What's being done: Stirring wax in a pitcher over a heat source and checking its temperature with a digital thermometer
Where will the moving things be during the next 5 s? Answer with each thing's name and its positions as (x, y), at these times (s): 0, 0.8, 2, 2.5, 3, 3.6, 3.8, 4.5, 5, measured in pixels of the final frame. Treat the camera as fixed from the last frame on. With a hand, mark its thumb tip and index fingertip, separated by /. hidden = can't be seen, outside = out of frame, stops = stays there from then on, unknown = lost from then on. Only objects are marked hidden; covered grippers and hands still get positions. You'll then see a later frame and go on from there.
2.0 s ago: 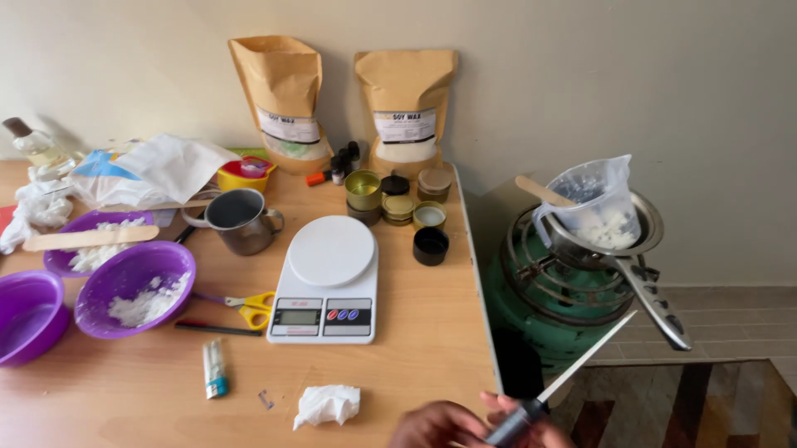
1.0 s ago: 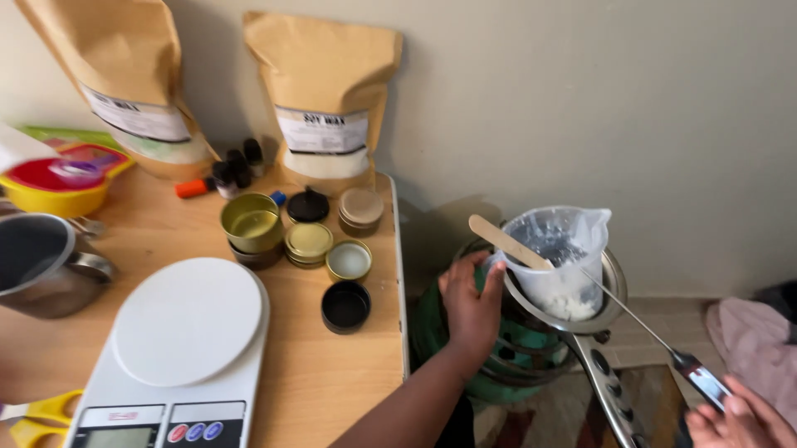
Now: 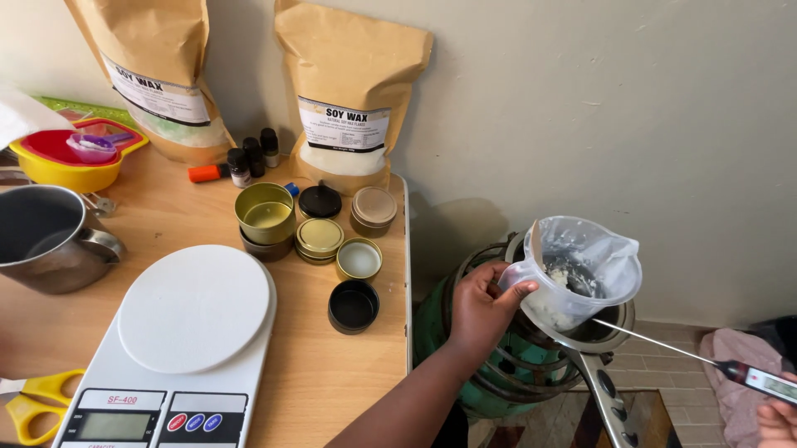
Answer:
digital probe thermometer: (747, 375) (659, 343) (656, 349) (639, 348) (638, 349) (636, 350) (635, 350) (638, 356) (632, 348)
right hand: (773, 403)/(775, 369) (704, 342)/(712, 336) (701, 352)/(712, 344) (681, 353)/(689, 343) (681, 353)/(688, 343) (678, 355)/(685, 346) (679, 356)/(688, 346) (683, 371)/(689, 356) (677, 357)/(682, 345)

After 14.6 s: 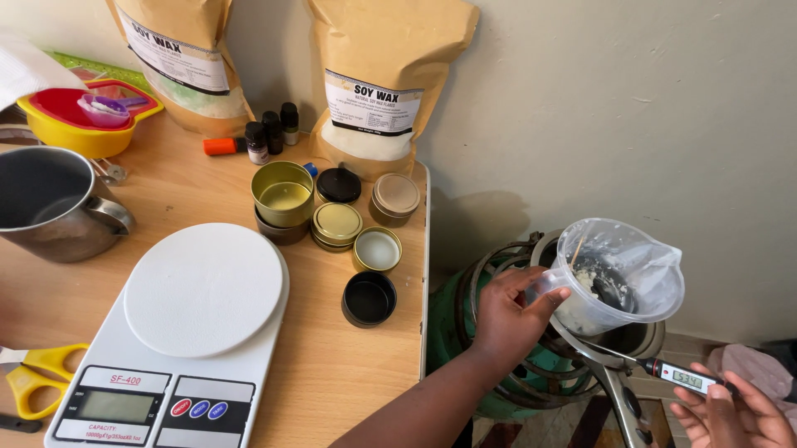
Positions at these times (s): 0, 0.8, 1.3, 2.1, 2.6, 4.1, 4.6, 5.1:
right hand: (712, 386)/(720, 375) (716, 388)/(723, 377) (715, 388)/(720, 378) (718, 388)/(721, 379) (700, 380)/(706, 371) (694, 383)/(698, 370) stops

